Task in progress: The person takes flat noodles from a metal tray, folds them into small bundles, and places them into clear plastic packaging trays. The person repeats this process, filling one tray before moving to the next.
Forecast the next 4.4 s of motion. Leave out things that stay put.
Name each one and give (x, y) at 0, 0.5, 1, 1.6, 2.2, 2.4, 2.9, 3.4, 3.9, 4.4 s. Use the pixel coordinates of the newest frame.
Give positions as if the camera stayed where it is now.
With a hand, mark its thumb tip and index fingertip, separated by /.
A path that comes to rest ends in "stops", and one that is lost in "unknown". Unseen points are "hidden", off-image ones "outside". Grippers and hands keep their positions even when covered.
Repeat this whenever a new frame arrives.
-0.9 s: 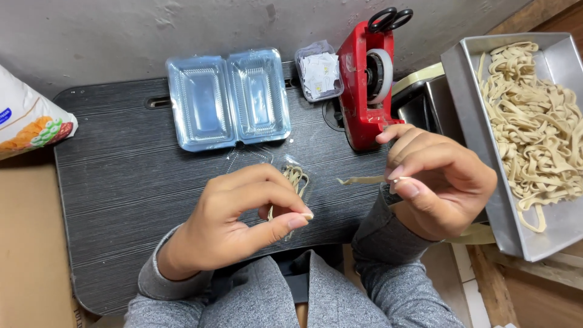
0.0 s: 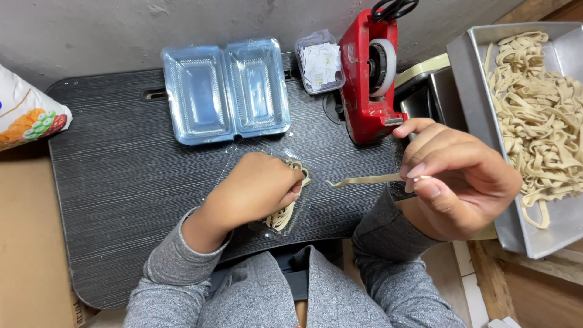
flat noodle strip: (369, 179) (378, 180) (376, 180) (373, 176) (323, 175) (300, 179) hidden hidden hidden hidden
left hand: (292, 194)/(285, 193) (307, 186)/(293, 179) (312, 169)/(299, 160) (335, 207)/(332, 203) (319, 183)/(317, 183) (298, 187)/(299, 185) (286, 174)/(286, 172) (277, 194)/(266, 185) (270, 198)/(260, 195) (273, 195)/(264, 186)
right hand: (423, 182)/(418, 170) (425, 185)/(422, 172) (408, 191)/(408, 178) (412, 148)/(411, 143) (451, 139)/(450, 125) (458, 145)/(454, 129) (469, 153)/(464, 136) (475, 154)/(468, 134) (478, 156)/(468, 136) (484, 159)/(474, 137)

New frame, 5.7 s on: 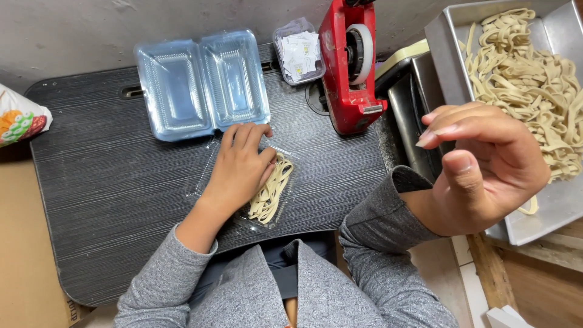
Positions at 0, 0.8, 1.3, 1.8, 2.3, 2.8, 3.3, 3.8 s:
left hand: (272, 164)/(265, 159) (263, 202)/(255, 193) (265, 200)/(254, 198) (263, 195)/(253, 194) (259, 197)/(254, 188) (279, 223)/(270, 204) (278, 217)/(268, 205) (279, 198)/(273, 198)
right hand: (460, 153)/(450, 132) (312, 168)/(310, 162) (268, 168)/(278, 171) (270, 158)/(274, 157) (284, 160)/(287, 157) (292, 159)/(295, 159) (292, 187)/(286, 185) (286, 193)/(281, 185)

